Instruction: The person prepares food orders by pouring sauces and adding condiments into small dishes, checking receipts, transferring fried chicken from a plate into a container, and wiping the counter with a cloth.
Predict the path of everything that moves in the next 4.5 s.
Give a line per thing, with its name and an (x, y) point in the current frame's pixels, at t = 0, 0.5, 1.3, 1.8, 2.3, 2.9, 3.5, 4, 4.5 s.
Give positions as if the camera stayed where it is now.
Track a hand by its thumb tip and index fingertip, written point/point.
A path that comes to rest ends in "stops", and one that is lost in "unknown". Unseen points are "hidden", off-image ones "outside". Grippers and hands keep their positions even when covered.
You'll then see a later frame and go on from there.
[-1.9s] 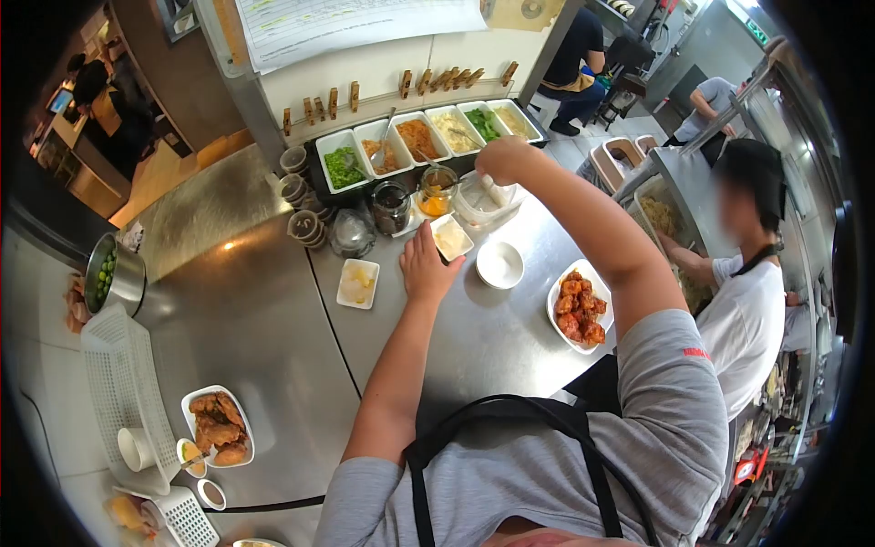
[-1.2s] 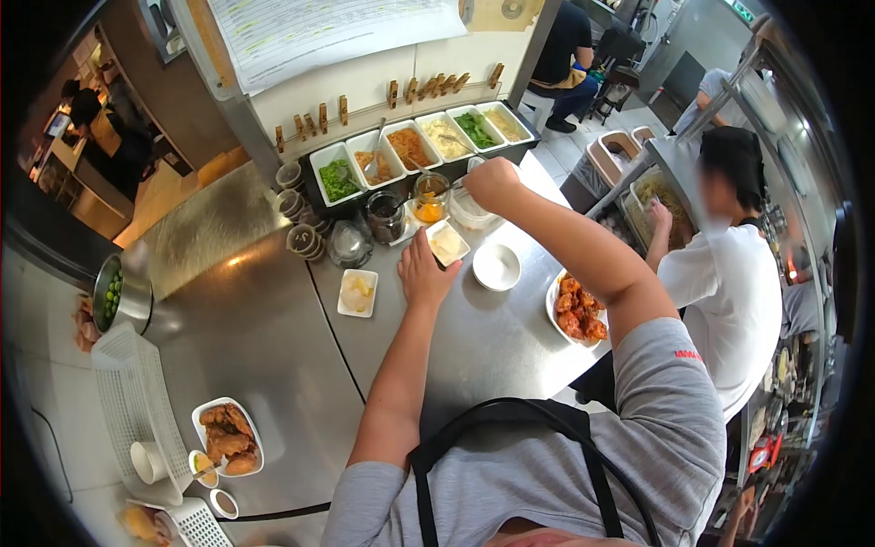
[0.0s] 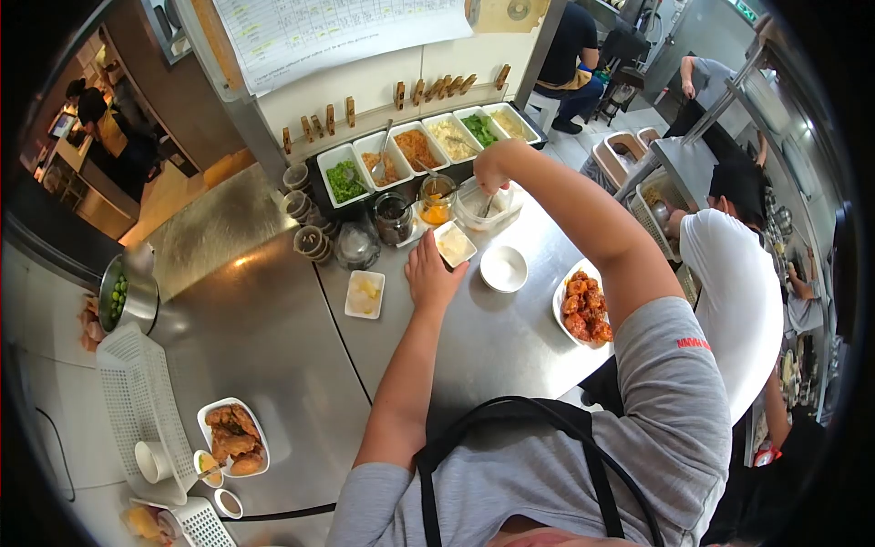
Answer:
small metal tongs: (488, 204) (489, 215) (485, 212) (488, 214) (482, 249) (468, 244) (384, 289) (504, 122) (502, 139)
translucent plastic container lid: (502, 181) (502, 181) (502, 181) (502, 181) (502, 181) (502, 181) (502, 181) (502, 181) (492, 196)
left hand: (463, 265)/(430, 231) (463, 265)/(430, 231) (464, 266)/(430, 232) (464, 266)/(429, 231) (465, 266)/(429, 230) (466, 267)/(444, 238) (383, 312)/(346, 292) (386, 310)/(344, 293) (382, 310)/(338, 296)
right hand: (497, 194)/(495, 190) (494, 201)/(488, 195) (500, 225)/(502, 224) (514, 227)/(508, 220) (508, 255)/(503, 248) (497, 249)/(492, 242) (415, 291)/(407, 277) (513, 133)/(512, 129) (463, 179)/(470, 183)

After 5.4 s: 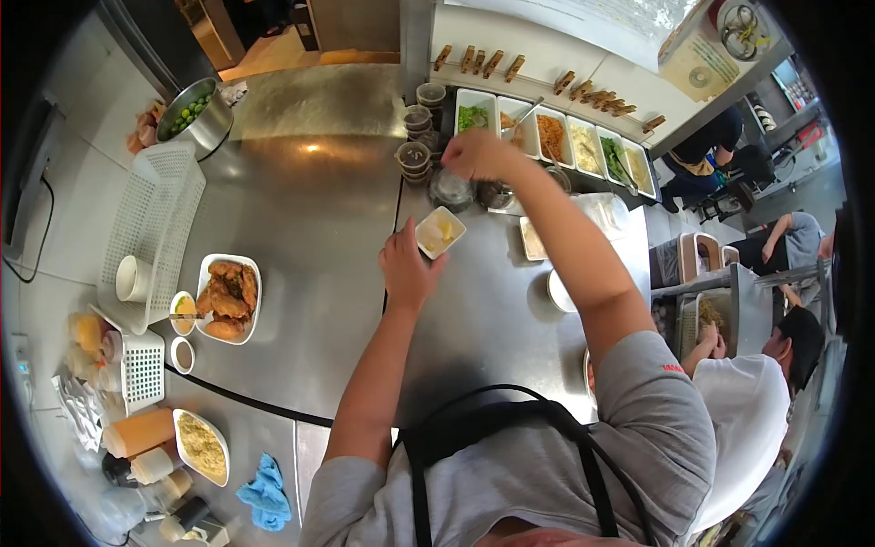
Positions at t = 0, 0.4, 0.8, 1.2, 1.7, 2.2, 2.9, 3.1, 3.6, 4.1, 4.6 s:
small square white dish with yellowish condiment: (439, 232) (439, 232) (439, 230) (443, 228) (233, 191) (204, 251) (186, 260) (185, 270) stops
small square white dish with pale condiment: (532, 239) (532, 239) (532, 239) (532, 237) (518, 235) (280, 205) (202, 232) stops
white plate of golden fried chicken: (228, 298) (228, 298) (228, 298) (228, 298) (228, 298) (228, 298) (228, 298) (228, 298) (226, 297) (287, 153) (282, 123)
wooden clothespin: (186, 316) (186, 316) (186, 316) (186, 316) (186, 316) (186, 316) (186, 316) (186, 316) (189, 312) (241, 157) (239, 122)
left hand: (443, 256)/(411, 222) (445, 257)/(412, 221) (444, 257)/(413, 221) (447, 258)/(422, 214) (236, 216)/(202, 190) (192, 267)/(178, 249) (172, 274)/(154, 262) (164, 318)/(143, 314) (239, 328)/(239, 320) (288, 179)/(291, 178) (202, 291)/(163, 308)
right hand: (451, 166)/(451, 167) (467, 212)/(459, 212) (544, 228)/(543, 229) (542, 237)/(546, 227) (514, 249)/(527, 220) (296, 218)/(271, 174) (226, 207)/(215, 181) (378, 116)/(388, 116) (722, 257)/(732, 248) (711, 308)/(713, 317) (687, 332)/(691, 337)

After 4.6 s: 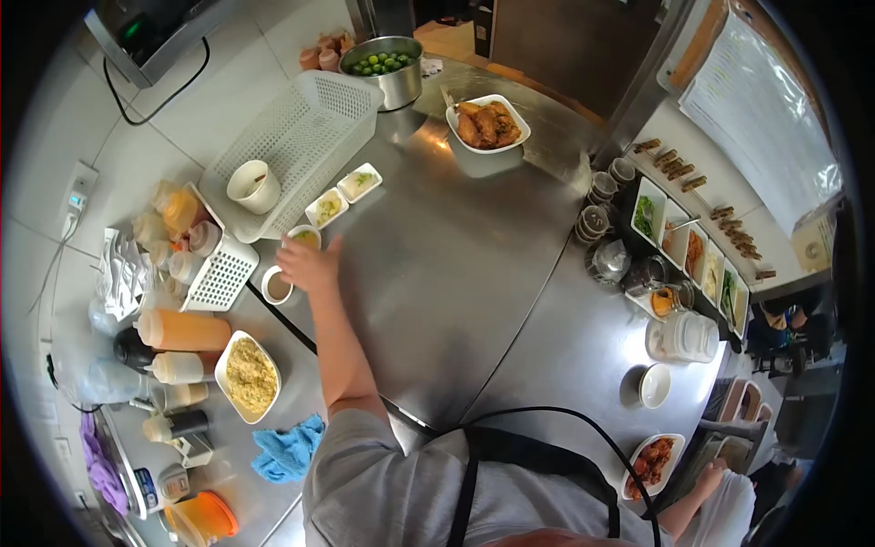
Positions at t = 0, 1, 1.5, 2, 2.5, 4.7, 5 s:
small round bowl of yellow sauce: (304, 241) (356, 233) (438, 199) (485, 177) stops
left hand: (339, 237)/(287, 232) (378, 250)/(322, 229) (458, 221)/(412, 182) (503, 202)/(463, 160) unknown
right hand: (711, 462)/(711, 468) (695, 420)/(701, 421) (689, 407)/(698, 406) (686, 395)/(699, 392) (676, 386)/(692, 379) (685, 460)/(679, 468) (672, 465)/(669, 457)

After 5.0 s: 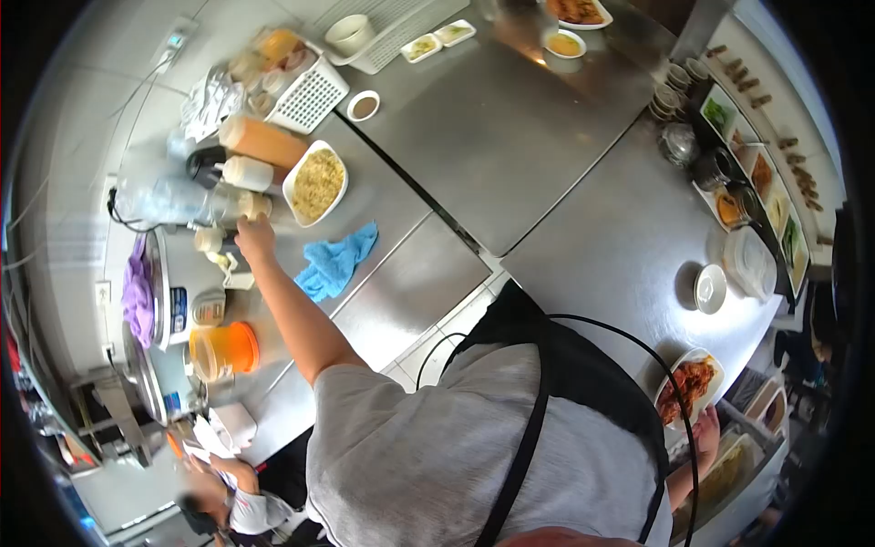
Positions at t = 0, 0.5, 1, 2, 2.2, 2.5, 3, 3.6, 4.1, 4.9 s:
small metal tongs: hidden hidden (796, 265) (796, 265) (804, 260) (797, 251) (797, 274) (660, 304) (657, 284) (810, 264)
white bowl of fried rice: (316, 183) (332, 177) (563, 160) (608, 166) stops
white plate of red glazed chicken: (688, 388) (680, 358) (641, 300) (636, 274) stops
left hand: (261, 211)/(248, 213) (324, 210)/(324, 206) (534, 193)/(532, 186) (580, 194)/(576, 192) (579, 194)/(576, 192) (580, 193)/(576, 190) (579, 190)/(572, 186) (578, 190)/(574, 188) (576, 190)/(571, 186) (438, 186)/(424, 171)
right hand: (704, 410)/(703, 402) (690, 394)/(696, 372) (660, 347)/(664, 328) (775, 275)/(769, 288) (800, 266)/(798, 270) (788, 259)/(787, 255) (795, 294)/(800, 289) (677, 318)/(678, 296) (690, 306)/(690, 299) (803, 279)/(807, 272)

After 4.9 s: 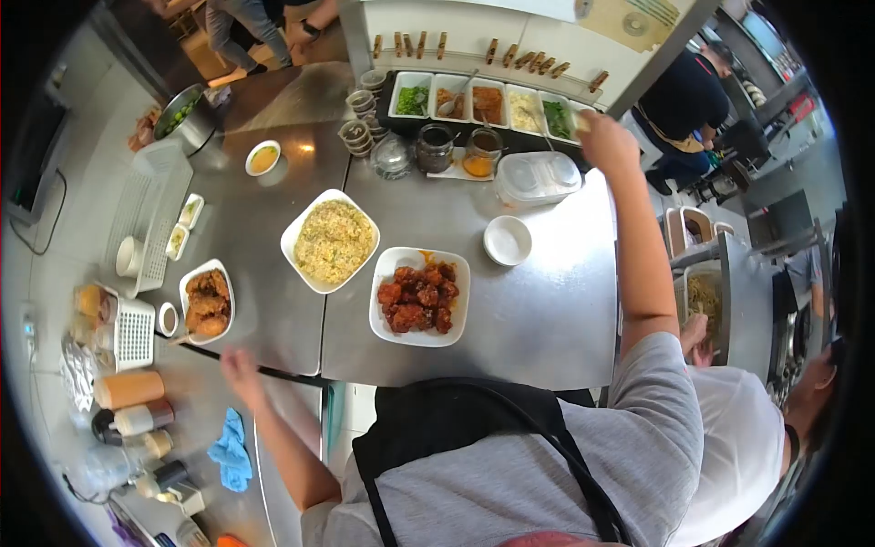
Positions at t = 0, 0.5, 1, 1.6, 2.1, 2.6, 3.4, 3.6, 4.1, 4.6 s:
white plate of golden fried chicken: (206, 302) (206, 302) (206, 302) (206, 302) (206, 302) (207, 303) (315, 164) (419, 160) (710, 365) (692, 443)
wooden clothespin: (180, 339) (180, 339) (173, 340) (364, 249) (598, 79) (580, 75) (600, 82) stops
left hand: (239, 353)/(227, 347) (227, 423)/(206, 438) (170, 337)/(173, 345) (353, 269)/(349, 261) (216, 342)/(223, 341) (219, 327)/(226, 322) (279, 212)/(286, 186) (302, 157)/(293, 135) (278, 171)/(250, 148) (275, 175)/(241, 149)
right hand: (579, 140)/(580, 128) (561, 123)/(567, 110) (526, 187)/(517, 158) (377, 271)/(368, 238) (594, 83)/(596, 78) (583, 77)/(591, 61) (360, 202)/(347, 192) (452, 225)/(433, 206) (675, 399)/(677, 378) (659, 456)/(665, 440)

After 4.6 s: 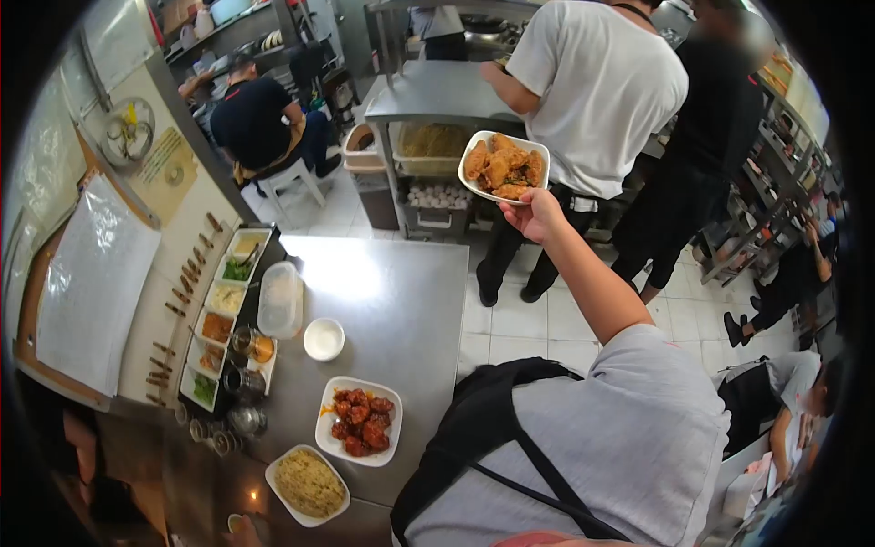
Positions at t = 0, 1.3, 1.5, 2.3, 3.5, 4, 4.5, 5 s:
white plate of golden fried chicken: (505, 168) hidden hidden (436, 281) (402, 277) (395, 277) (395, 277) (384, 293)
small round bowl of yellow sauce: (237, 525) hidden hidden hidden outside stops

